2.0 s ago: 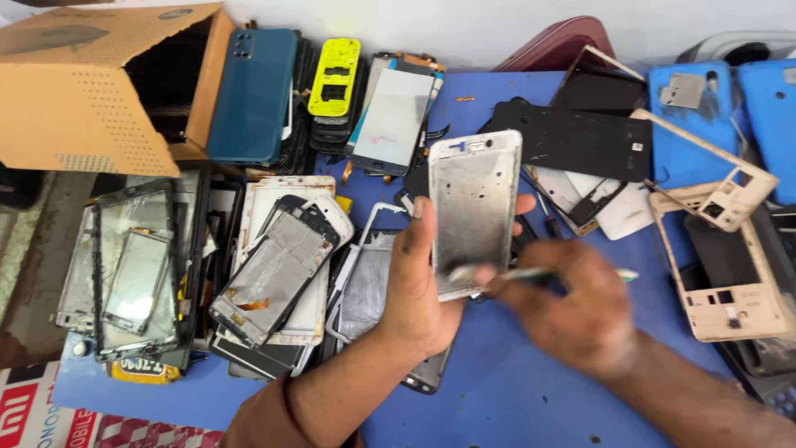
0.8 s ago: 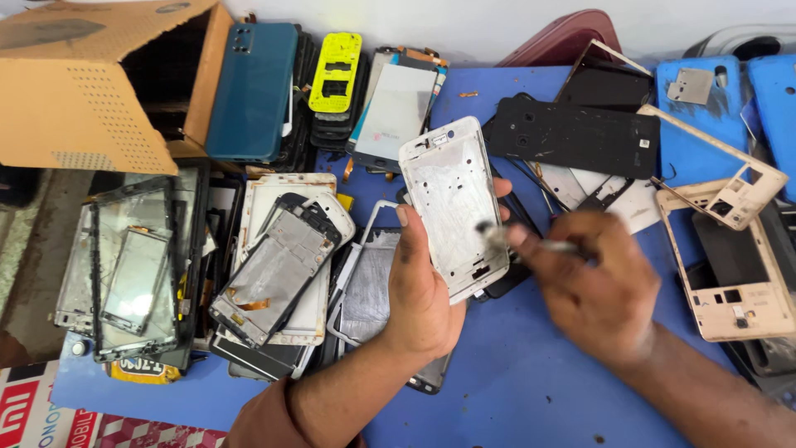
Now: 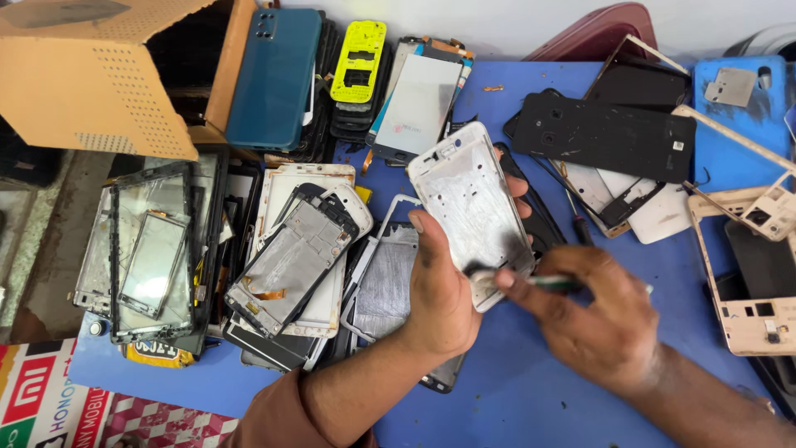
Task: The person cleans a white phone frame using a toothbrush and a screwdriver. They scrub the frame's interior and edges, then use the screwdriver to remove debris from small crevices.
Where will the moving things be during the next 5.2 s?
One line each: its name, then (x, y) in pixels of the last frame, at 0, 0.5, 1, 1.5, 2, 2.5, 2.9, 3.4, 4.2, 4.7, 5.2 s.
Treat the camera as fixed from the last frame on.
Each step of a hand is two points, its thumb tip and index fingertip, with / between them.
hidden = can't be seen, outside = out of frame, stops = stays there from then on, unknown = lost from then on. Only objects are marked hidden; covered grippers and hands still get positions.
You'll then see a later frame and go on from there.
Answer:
white phone frame with metal plate: (471, 214) (475, 206) (472, 201) (463, 207) (501, 218) (538, 251) (543, 257) (550, 266) (533, 240) (491, 215) (478, 211)
green and white toothbrush: (556, 283) (574, 263) (599, 245) (586, 255) (569, 284) (629, 234) (610, 247) (609, 256) (572, 288) (585, 269) (595, 251)
left hand: (409, 216)/(486, 161) (415, 213)/(489, 158) (400, 213)/(488, 153) (395, 216)/(480, 161) (442, 222)/(526, 203) (484, 248)/(550, 236) (506, 242)/(562, 207) (496, 241)/(579, 180) (458, 230)/(543, 151) (413, 209)/(472, 124) (407, 205)/(504, 171)
right hand: (528, 276)/(508, 272) (544, 256)/(527, 248) (561, 241)/(559, 233) (561, 250)/(548, 241) (545, 291)/(524, 288) (601, 230)/(594, 213) (585, 239)/(565, 225) (575, 252)/(561, 236) (538, 287)/(516, 276) (534, 266)/(525, 264) (554, 249)/(537, 235)

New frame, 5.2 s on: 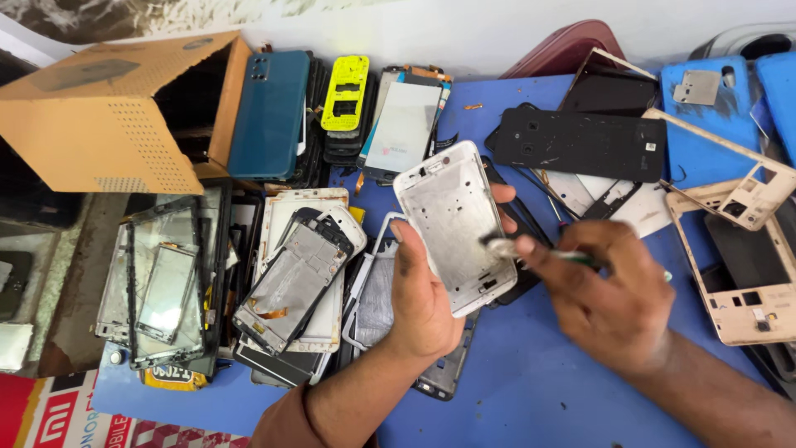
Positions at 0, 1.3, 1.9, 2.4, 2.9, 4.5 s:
white phone frame with metal plate: (456, 228) (455, 220) (460, 220) (544, 247) (541, 248) (361, 109)
green and white toothbrush: (575, 258) (546, 288) (546, 288) (585, 208) (552, 174) (508, 203)
left hand: (388, 226)/(480, 189) (387, 225)/(468, 171) (370, 238)/(474, 164) (495, 257)/(517, 230) (490, 308)/(505, 256) (224, 144)/(179, 120)
right hand: (538, 258)/(518, 247) (519, 293)/(495, 285) (521, 275)/(525, 268) (523, 254)/(505, 245) (556, 213)/(544, 208) (514, 211)/(502, 196)

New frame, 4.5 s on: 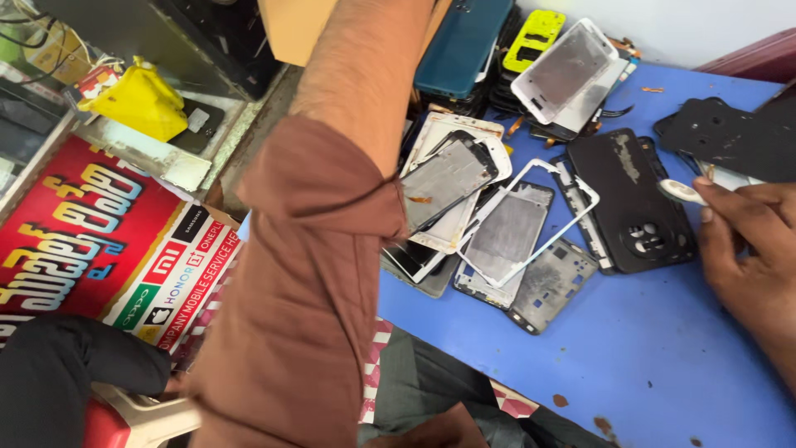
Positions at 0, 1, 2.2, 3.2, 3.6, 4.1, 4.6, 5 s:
green and white toothbrush: (706, 199) (698, 223) (720, 257) (753, 237) (781, 248) outside (786, 222) outside
hollow white phone frame: (494, 149) (494, 174) (600, 268) (644, 244) (671, 248) (672, 228) (669, 232) (666, 242)
black phone screen with metal back: (440, 182) (460, 184) (543, 290) (504, 224) (508, 214) stops
left hand: (483, 34)/(460, 2) (468, 209)/(461, 138) (602, 240)/(624, 229) (523, 209)/(507, 176) (689, 241)/(666, 171) (701, 140)/(769, 153) (679, 138)/(750, 167) (653, 155)/(746, 182)
right hand: (708, 211)/(705, 190) (702, 237)/(697, 206) (689, 251)/(712, 200) (724, 208)/(742, 204) (754, 211)/(767, 211) outside (763, 223)/(759, 181) (741, 236)/(736, 192)

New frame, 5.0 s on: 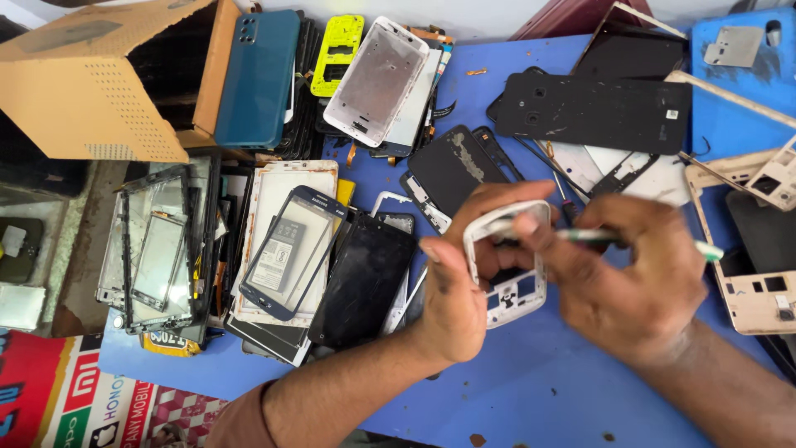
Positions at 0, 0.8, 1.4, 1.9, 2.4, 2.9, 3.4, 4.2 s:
green and white toothbrush: (603, 236) (625, 236) (623, 229) (603, 251) (618, 225) (543, 251) (537, 269) (595, 217)
hollow white phone frame: (507, 264) (512, 278) (506, 266) (509, 274) (503, 273) (443, 254) (431, 249) (533, 242)
left hand: (423, 241)/(537, 199) (432, 279)/(540, 207) (426, 262)/(511, 200) (417, 237)/(518, 197) (432, 271)/(514, 199) (353, 281)/(441, 183) (307, 256)/(456, 197) (452, 232)/(517, 203)
right hand: (563, 240)/(530, 218) (571, 243)/(551, 220) (581, 224)/(565, 219) (556, 231)/(558, 238) (567, 231)/(576, 218) (533, 260)/(533, 252) (540, 272)/(531, 270) (572, 213)/(596, 220)

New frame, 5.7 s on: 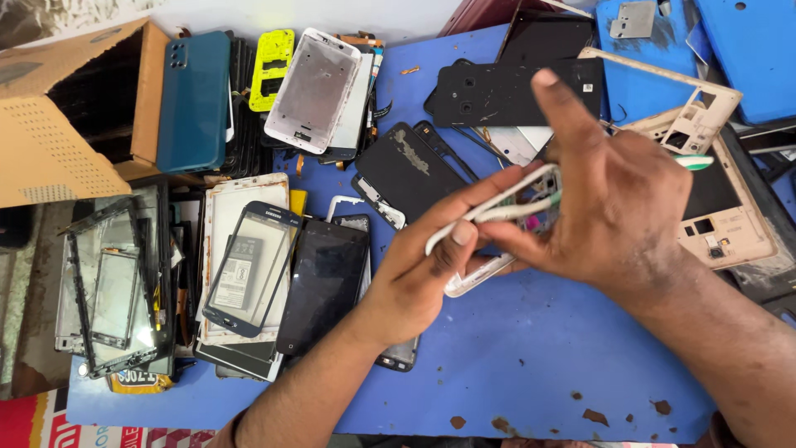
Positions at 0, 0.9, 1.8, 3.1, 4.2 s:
green and white toothbrush: (585, 190) (529, 206) (532, 194) (542, 182) (531, 224)
hollow white phone frame: (495, 230) (456, 210) (453, 209) (456, 185) (453, 170)
left hand: (462, 231)/(512, 175) (413, 264)/(446, 175) (418, 269)/(439, 179) (432, 229)/(441, 178) (413, 208)/(424, 146)
right hand: (474, 228)/(555, 77) (489, 211)/(523, 231) (511, 201)/(523, 178) (538, 189)/(530, 194) (500, 225)/(501, 225)

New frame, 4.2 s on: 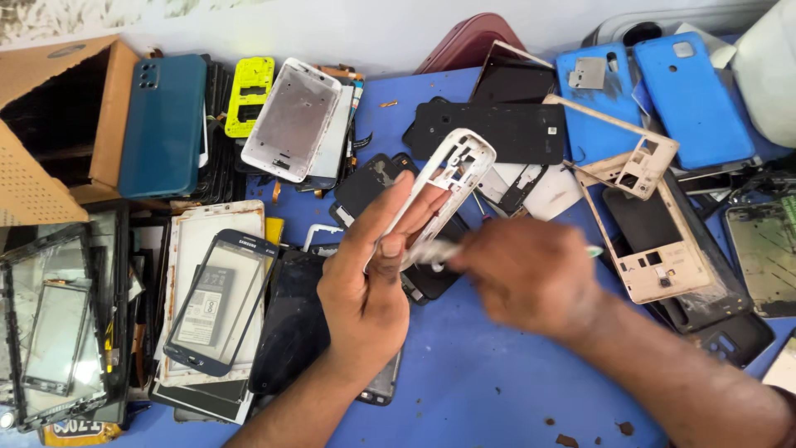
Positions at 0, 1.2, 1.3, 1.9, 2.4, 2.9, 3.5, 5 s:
green and white toothbrush: (500, 251) (513, 244) (545, 211) (509, 250) (527, 221) (540, 173) (514, 214) (496, 216)
hollow white phone frame: (433, 199) (455, 200) (459, 196) (446, 199) (426, 196) (431, 207) (454, 277) (423, 233)
left hand: (394, 234)/(405, 175) (425, 232)/(431, 195) (424, 235)/(430, 198) (418, 234)/(423, 192) (402, 235)/(409, 175) (391, 230)/(412, 171) (437, 254)/(472, 180) (389, 246)/(416, 169)
right hand: (471, 252)/(473, 252) (502, 236)/(500, 245) (516, 205)/(525, 222) (467, 241)/(481, 249) (488, 222)/(484, 222) (537, 167)/(543, 159) (497, 202)/(487, 184) (484, 214)/(474, 184)

